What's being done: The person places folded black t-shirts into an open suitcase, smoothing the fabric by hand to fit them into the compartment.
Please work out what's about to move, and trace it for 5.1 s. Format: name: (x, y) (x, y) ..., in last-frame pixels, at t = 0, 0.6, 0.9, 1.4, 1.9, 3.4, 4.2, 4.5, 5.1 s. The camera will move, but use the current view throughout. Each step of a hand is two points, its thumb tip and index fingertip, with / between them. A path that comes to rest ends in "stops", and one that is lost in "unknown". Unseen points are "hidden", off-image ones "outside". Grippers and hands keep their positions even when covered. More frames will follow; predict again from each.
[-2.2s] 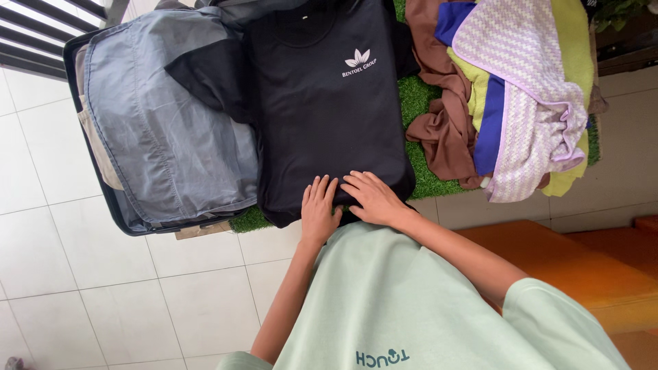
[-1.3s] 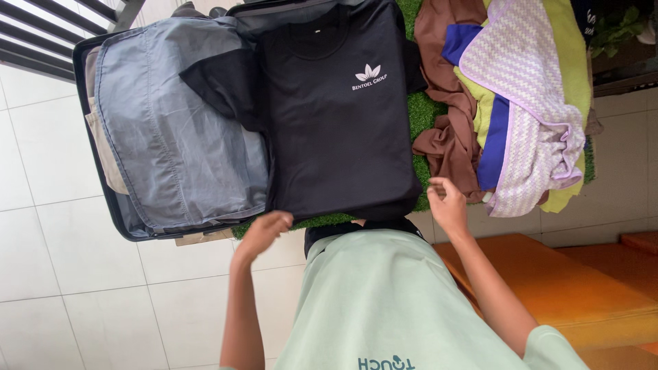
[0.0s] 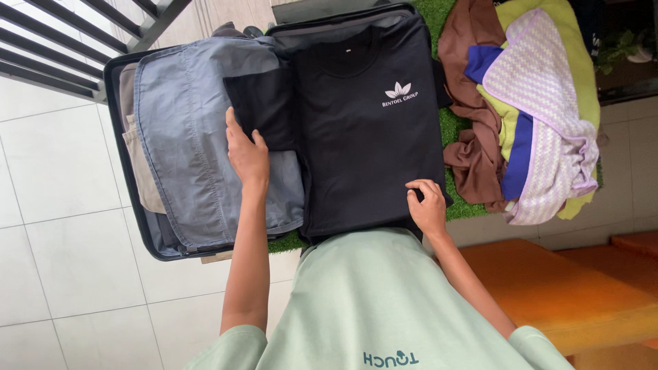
black t-shirt with white logo: (365, 132) (368, 132) (368, 134) (372, 135) (340, 155) (442, 148) (371, 115) (369, 109) (380, 116)
left hand: (257, 131)/(227, 107) (293, 137)/(287, 115) (292, 138)/(286, 116) (309, 133)/(295, 116) (338, 141)/(349, 124) (266, 134)/(272, 92) (308, 132)/(307, 124) (337, 190)/(341, 191) (375, 202)/(373, 208)
right hand: (411, 191)/(409, 186) (445, 150)/(444, 146) (442, 99)/(425, 110) (433, 77)/(434, 66) (371, 134)/(364, 143) outside (378, 165)/(376, 160) (385, 196)/(387, 192) (402, 207)/(406, 203)

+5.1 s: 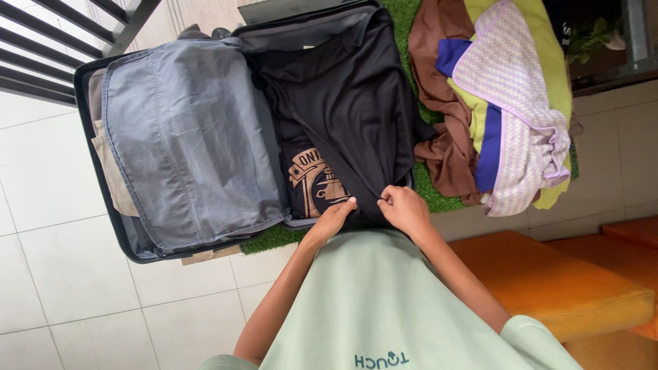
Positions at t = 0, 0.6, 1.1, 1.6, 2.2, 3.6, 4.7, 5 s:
black t-shirt with white logo: (355, 113) (355, 124) (354, 127) (348, 136) (355, 142) (356, 129) (333, 124) (323, 130)
left hand: (354, 199)/(355, 205) (328, 199)/(335, 191) (333, 201)/(342, 193) (299, 208)/(302, 196) (316, 232)/(312, 229) (295, 97)/(288, 57) (214, 64)/(210, 76) (178, 67)/(173, 77)
right hand: (379, 203)/(384, 199) (389, 203)/(380, 201) (375, 196)/(366, 192) (407, 199)/(411, 196) (419, 214)/(422, 207) (398, 182)/(402, 173) (369, 184)/(371, 164) (346, 189)/(346, 170)

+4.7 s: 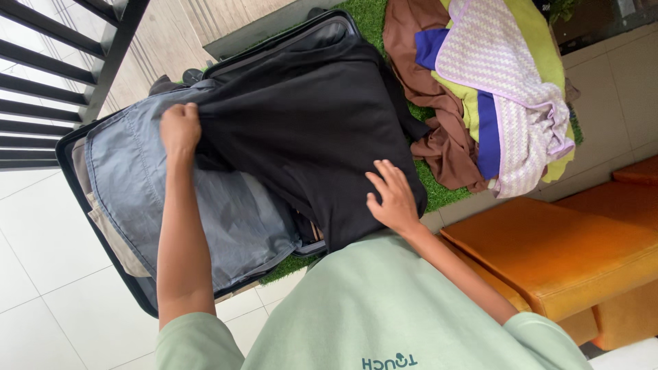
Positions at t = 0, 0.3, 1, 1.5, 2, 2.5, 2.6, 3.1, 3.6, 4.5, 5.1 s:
black t-shirt with white logo: (324, 139) (315, 147) (331, 145) (334, 146) (338, 135) (339, 129) (338, 139) (337, 140) (335, 141) (323, 137) (322, 135)
left hand: (191, 103)/(190, 114) (156, 116)/(153, 126) (258, 102)/(248, 78) (326, 70)/(324, 60) (349, 56)/(335, 48) (373, 32)/(361, 34) (375, 41)/(353, 32) (358, 76)/(338, 56) (353, 87)/(333, 79) (203, 152)/(196, 150) (213, 175)/(187, 162)
right hand: (372, 194)/(370, 174) (350, 204)/(346, 185) (394, 131)/(403, 114) (395, 114)/(405, 98) (427, 56)/(427, 52) (385, 56)/(390, 45) (366, 82)/(367, 66) (398, 110)/(398, 104) (388, 123)/(390, 111) (328, 175)/(324, 166) (247, 203)/(243, 169)

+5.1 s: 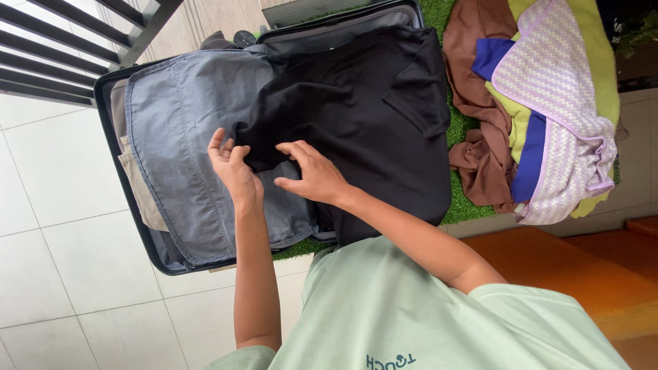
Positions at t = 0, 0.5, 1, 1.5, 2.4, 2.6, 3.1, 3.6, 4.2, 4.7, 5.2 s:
black t-shirt with white logo: (362, 128) (367, 127) (364, 127) (368, 126) (369, 128) (370, 126) (370, 136) (380, 120) (371, 137) (380, 120) (371, 119)
left hand: (245, 147)/(220, 129) (248, 137)/(252, 126) (236, 125)/(236, 114) (225, 117)/(234, 94) (273, 80)/(275, 75) (279, 116)/(276, 91) (288, 95)/(279, 90) (282, 92)/(278, 75) (320, 49)/(312, 50) (346, 97)/(334, 67) (329, 201)/(324, 204)
right hand: (278, 183)/(279, 147) (278, 161)/(280, 159) (283, 149)/(289, 155) (275, 164)/(290, 161) (310, 137)/(308, 145) (311, 134)/(308, 142) (434, 51)/(442, 54) (468, 27)/(471, 39) (373, 51)/(380, 38) (367, 62)/(368, 33) (352, 185)/(348, 177)

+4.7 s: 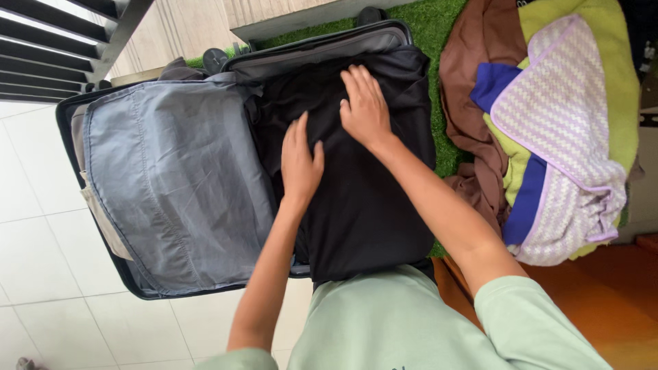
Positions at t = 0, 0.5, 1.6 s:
black t-shirt with white logo: (355, 170) (347, 163) (340, 178)
left hand: (317, 144)/(302, 115) (300, 247)/(297, 246) (303, 241)/(299, 240)
right hand: (344, 101)/(345, 71) (323, 236)/(320, 225) (333, 270)/(335, 259)

